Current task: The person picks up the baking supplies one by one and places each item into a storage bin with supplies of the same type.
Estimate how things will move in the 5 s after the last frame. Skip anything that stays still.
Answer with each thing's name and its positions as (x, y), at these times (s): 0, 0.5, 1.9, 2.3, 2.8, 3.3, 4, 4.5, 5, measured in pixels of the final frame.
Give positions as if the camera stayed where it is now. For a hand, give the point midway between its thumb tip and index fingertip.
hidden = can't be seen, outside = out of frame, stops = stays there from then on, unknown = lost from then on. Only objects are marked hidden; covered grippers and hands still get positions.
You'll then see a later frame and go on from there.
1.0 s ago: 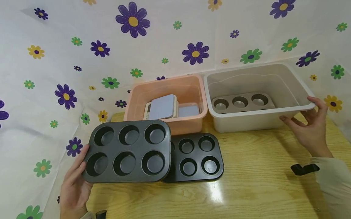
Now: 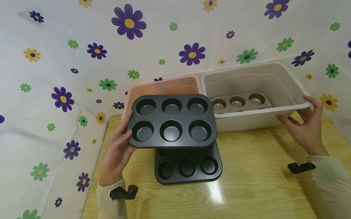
dark six-cup muffin tin: (172, 120) (191, 112) (230, 93) (241, 89) (246, 86) (253, 91) (247, 100) (239, 106) (239, 106)
left hand: (133, 120) (150, 111) (194, 93) (206, 88) (216, 84) (227, 85) (236, 86) (216, 90) (206, 101)

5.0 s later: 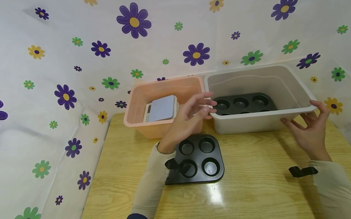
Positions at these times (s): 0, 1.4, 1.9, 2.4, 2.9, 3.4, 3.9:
dark six-cup muffin tin: (189, 158) (189, 158) (189, 158) (189, 158) (189, 158) (185, 156) (183, 152)
left hand: (210, 102) (184, 138) (173, 145) (166, 148) (161, 152) (162, 154) (160, 150)

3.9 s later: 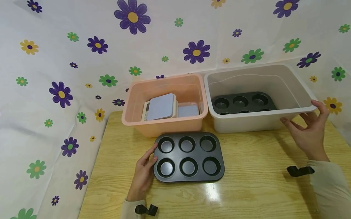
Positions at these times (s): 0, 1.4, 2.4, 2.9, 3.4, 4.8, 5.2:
dark six-cup muffin tin: (188, 156) (186, 152) (194, 121) (203, 108) (218, 96) (250, 86) (255, 88)
left hand: (159, 149) (148, 146) (152, 120) (161, 107) (176, 94) (211, 79) (219, 80)

